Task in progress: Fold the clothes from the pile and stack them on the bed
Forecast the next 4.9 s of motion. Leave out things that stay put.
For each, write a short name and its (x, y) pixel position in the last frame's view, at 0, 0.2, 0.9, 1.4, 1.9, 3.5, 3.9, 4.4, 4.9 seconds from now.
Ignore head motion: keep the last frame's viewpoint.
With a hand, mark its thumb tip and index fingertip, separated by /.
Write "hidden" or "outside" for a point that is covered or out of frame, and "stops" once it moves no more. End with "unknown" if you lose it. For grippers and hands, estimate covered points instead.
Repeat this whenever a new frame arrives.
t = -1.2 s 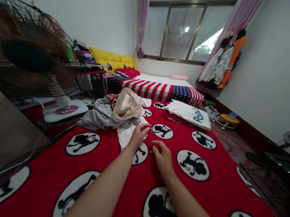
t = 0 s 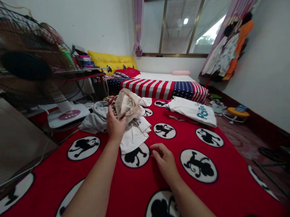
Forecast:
brown checkered and red shirt with beige trim: (125, 105) (126, 104) (159, 128) (156, 128) (136, 134) (170, 134) (171, 134) (174, 118) (166, 176)
left hand: (124, 117)/(114, 105) (138, 120)/(139, 118) (137, 118)/(138, 115) (160, 149)/(164, 147) (111, 97)/(113, 95) (140, 119)/(138, 125) (145, 163)/(149, 146) unknown
right hand: (153, 151)/(150, 150) (156, 145)/(156, 141) (220, 128)/(226, 127) (207, 129)/(210, 125) (169, 147)/(168, 134) (198, 142)/(201, 144) (201, 165)/(203, 162) (235, 123)/(233, 121) (225, 127)/(220, 131)

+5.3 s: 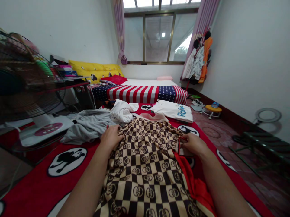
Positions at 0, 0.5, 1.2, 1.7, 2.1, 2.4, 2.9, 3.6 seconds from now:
brown checkered and red shirt with beige trim: (147, 166) (150, 168) (149, 169) (149, 170) (150, 162) (151, 163) (154, 160) (155, 162)
left hand: (123, 135)/(120, 127) (122, 135)/(120, 128) (104, 123)/(105, 121) (126, 133)/(124, 126) unknown
right hand: (181, 144)/(180, 142) (202, 126)/(199, 121) (192, 137)/(192, 141) (174, 140)/(176, 134) (183, 127)/(189, 119) (175, 130)/(175, 124) (185, 140)/(189, 134) (216, 193)/(204, 175)

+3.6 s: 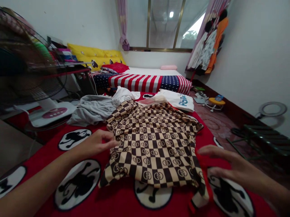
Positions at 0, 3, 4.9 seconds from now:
brown checkered and red shirt with beige trim: (154, 143) (159, 161) (155, 152)
left hand: (119, 146)/(112, 150) (118, 123)/(121, 123) unknown

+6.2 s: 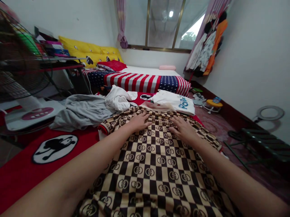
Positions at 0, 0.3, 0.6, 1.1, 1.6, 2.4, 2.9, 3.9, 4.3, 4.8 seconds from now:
brown checkered and red shirt with beige trim: (156, 158) (154, 161) (149, 163) (151, 162) (157, 165) (167, 167) (168, 157) (162, 144) (163, 146) (168, 157)
left hand: (149, 122)/(148, 115) (149, 126)/(148, 117) (131, 129)/(136, 118) (111, 112)/(106, 114) (116, 147)/(111, 144) outside (161, 142)/(157, 125) (161, 143)/(148, 124) stops
right hand: (171, 129)/(172, 121) (169, 130)/(170, 123) (167, 140)/(164, 132) (144, 145)/(141, 140) (150, 128)/(151, 126) (165, 109)/(165, 107) (168, 123)/(173, 118) (141, 98)/(140, 99) (143, 105)/(142, 102) (164, 117)/(163, 116)

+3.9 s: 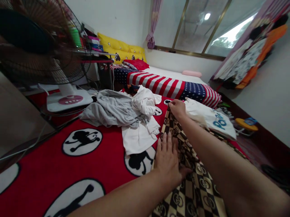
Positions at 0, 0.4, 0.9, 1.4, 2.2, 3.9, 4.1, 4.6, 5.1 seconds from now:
brown checkered and red shirt with beige trim: (193, 169) (193, 171) (199, 189) (198, 194) (205, 199) (195, 200) (189, 186) (183, 177) (180, 188)
left hand: (194, 169)/(176, 139) (190, 166)/(171, 139) (190, 169)/(173, 139) (195, 179)/(193, 155) (195, 177)/(193, 153) (190, 142)/(187, 145) (187, 147)/(187, 144) (181, 146)/(192, 136) (180, 142)/(179, 129)
right hand: (169, 105)/(167, 106) (170, 113)/(169, 109) (195, 134)/(193, 132) (260, 171)/(257, 168) (241, 133)/(241, 132) outside (216, 159)/(208, 156) (202, 124)/(201, 125) (204, 162)/(197, 155)

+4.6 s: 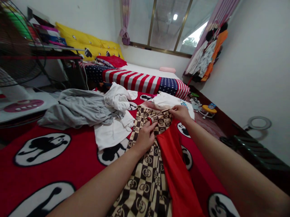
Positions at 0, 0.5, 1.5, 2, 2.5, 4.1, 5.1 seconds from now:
brown checkered and red shirt with beige trim: (156, 158) (154, 166) (155, 179) (164, 179) (159, 158) (157, 148) hidden
left hand: (152, 133)/(160, 123) (152, 130)/(151, 119) outside (161, 188)/(152, 186) (145, 162)/(141, 145) (134, 121)/(135, 117) (132, 120)/(134, 118)
right hand: (170, 111)/(170, 113) (166, 140)/(161, 136) outside (189, 183)/(182, 186) (186, 175)/(182, 158) (156, 187)/(146, 165) unknown

